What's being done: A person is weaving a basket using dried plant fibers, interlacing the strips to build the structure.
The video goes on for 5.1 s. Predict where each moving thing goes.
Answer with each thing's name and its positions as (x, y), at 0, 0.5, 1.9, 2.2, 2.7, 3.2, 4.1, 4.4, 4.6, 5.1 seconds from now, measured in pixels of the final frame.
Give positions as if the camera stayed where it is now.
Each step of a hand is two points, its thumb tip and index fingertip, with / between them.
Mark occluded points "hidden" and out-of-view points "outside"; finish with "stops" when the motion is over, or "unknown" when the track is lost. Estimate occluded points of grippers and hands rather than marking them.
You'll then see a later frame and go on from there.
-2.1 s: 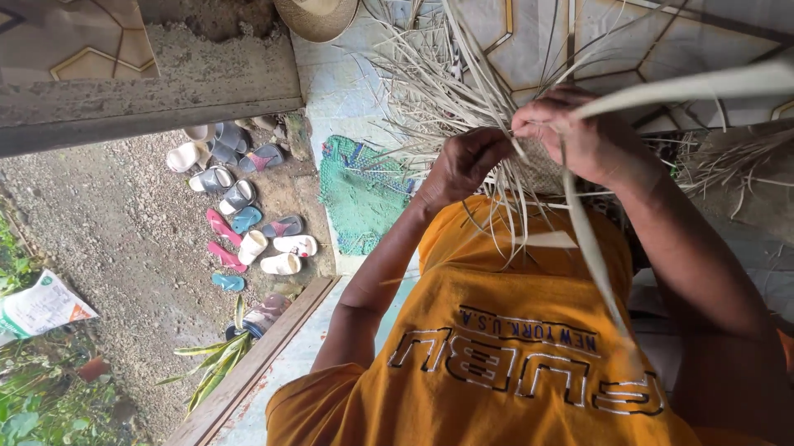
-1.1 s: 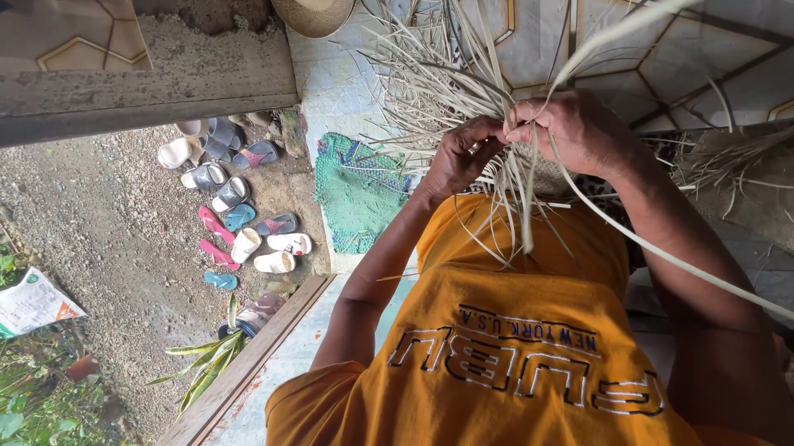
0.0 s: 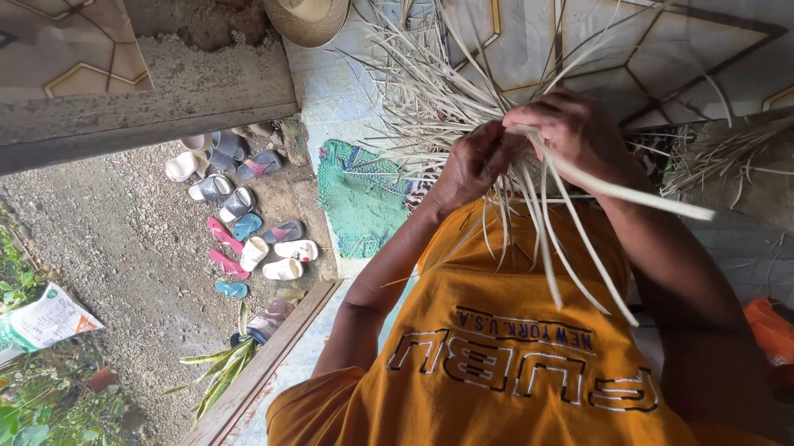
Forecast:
partly woven basket with loose fiber strips: (526, 159) (527, 157) (542, 153) (542, 153) (540, 150) (534, 153) (531, 150) stops
left hand: (515, 143)/(518, 137) (518, 142)/(519, 141) (537, 144)/(540, 148) (534, 144)/(534, 151) (530, 137)/(529, 155) (520, 152)/(521, 149) (526, 148)/(510, 150) (501, 177)/(480, 152) (493, 147)/(485, 135) (515, 148)/(516, 146)
right hand: (516, 129)/(513, 122) (548, 135)/(530, 135) (549, 122)/(540, 117) (536, 121)/(535, 107) (555, 136)/(551, 123) (536, 140)/(538, 138) (524, 141)/(527, 126) stops

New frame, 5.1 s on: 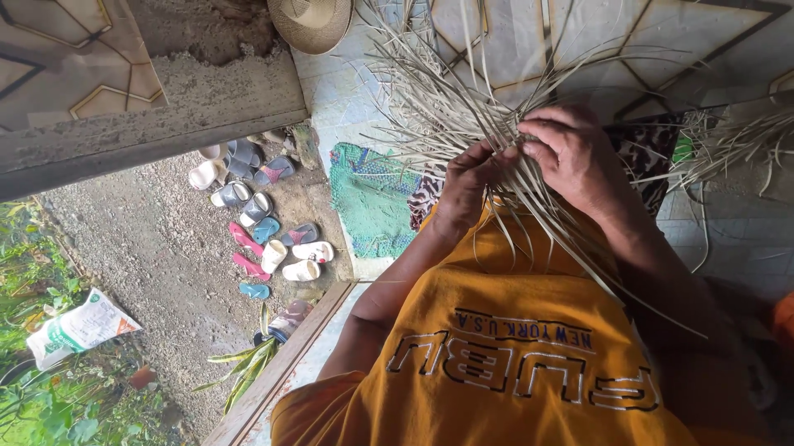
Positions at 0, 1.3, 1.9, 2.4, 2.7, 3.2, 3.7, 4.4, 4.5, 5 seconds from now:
partly woven basket with loose fiber strips: (524, 151) (537, 152) (514, 161) (515, 165) stops
left hand: (512, 152)/(514, 149) (495, 155)/(490, 160) (493, 163)/(497, 161) (496, 165)/(500, 157) (498, 166)/(503, 160) (487, 161)/(499, 147) (496, 152)/(508, 152) (501, 144)/(510, 158) (509, 154)/(514, 160) (506, 150)/(511, 158)
right hand: (522, 147)/(521, 132) (464, 210)/(441, 207) (538, 141)/(513, 137) (514, 149)/(505, 147) (511, 149)/(518, 145) (515, 153)/(509, 149) (515, 152)/(512, 151) (525, 159)/(520, 151) (529, 151)/(518, 149) (540, 152)/(520, 146)

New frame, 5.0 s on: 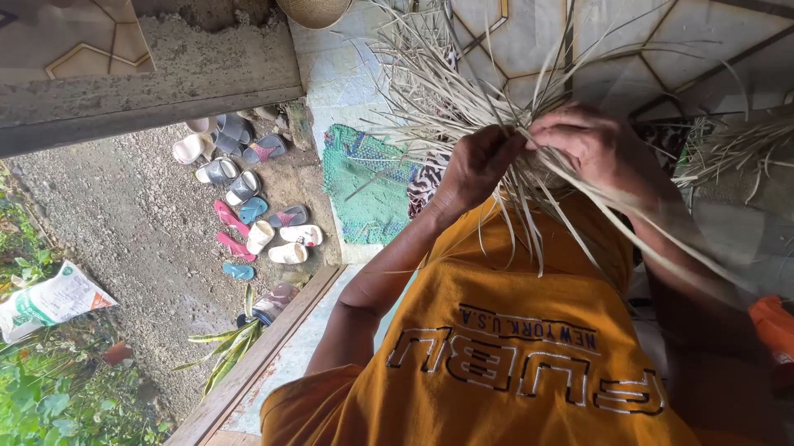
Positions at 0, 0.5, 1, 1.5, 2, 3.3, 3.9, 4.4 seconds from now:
partly woven basket with loose fiber strips: (533, 161) (536, 161) (533, 161) (537, 162) (531, 156) (544, 152) (546, 149) (532, 149)
left hand: (521, 145)/(525, 154) (517, 156)/(521, 155) (530, 152)/(507, 176) (517, 158)/(522, 160) (522, 157)/(522, 160) (536, 161)/(540, 148) (534, 156)/(529, 170) (531, 178)/(530, 151)
right hand: (554, 149)/(535, 142) (534, 143)/(532, 137) (517, 137)/(518, 127) (530, 134)/(526, 122) (538, 167)/(537, 159) (543, 165)/(540, 140) (549, 168)/(558, 116) (536, 155)/(531, 129)

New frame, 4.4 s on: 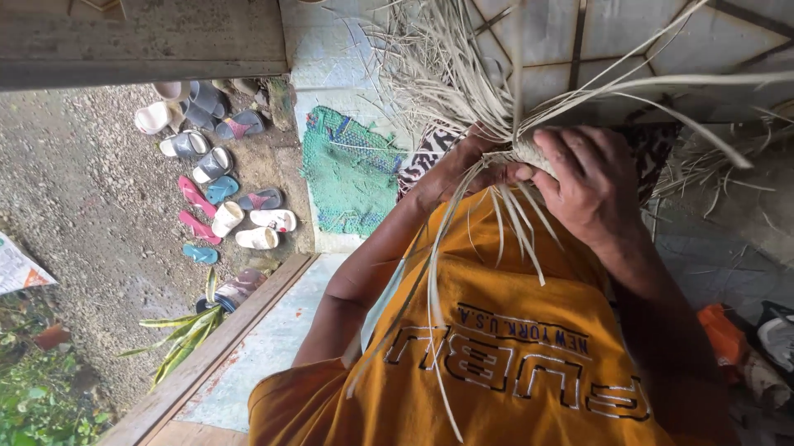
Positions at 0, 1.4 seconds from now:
partly woven basket with loose fiber strips: (533, 154) (514, 176)
left hand: (531, 182)/(530, 155) (512, 181)/(507, 164)
right hand: (537, 159)/(537, 133) (529, 163)/(527, 154)

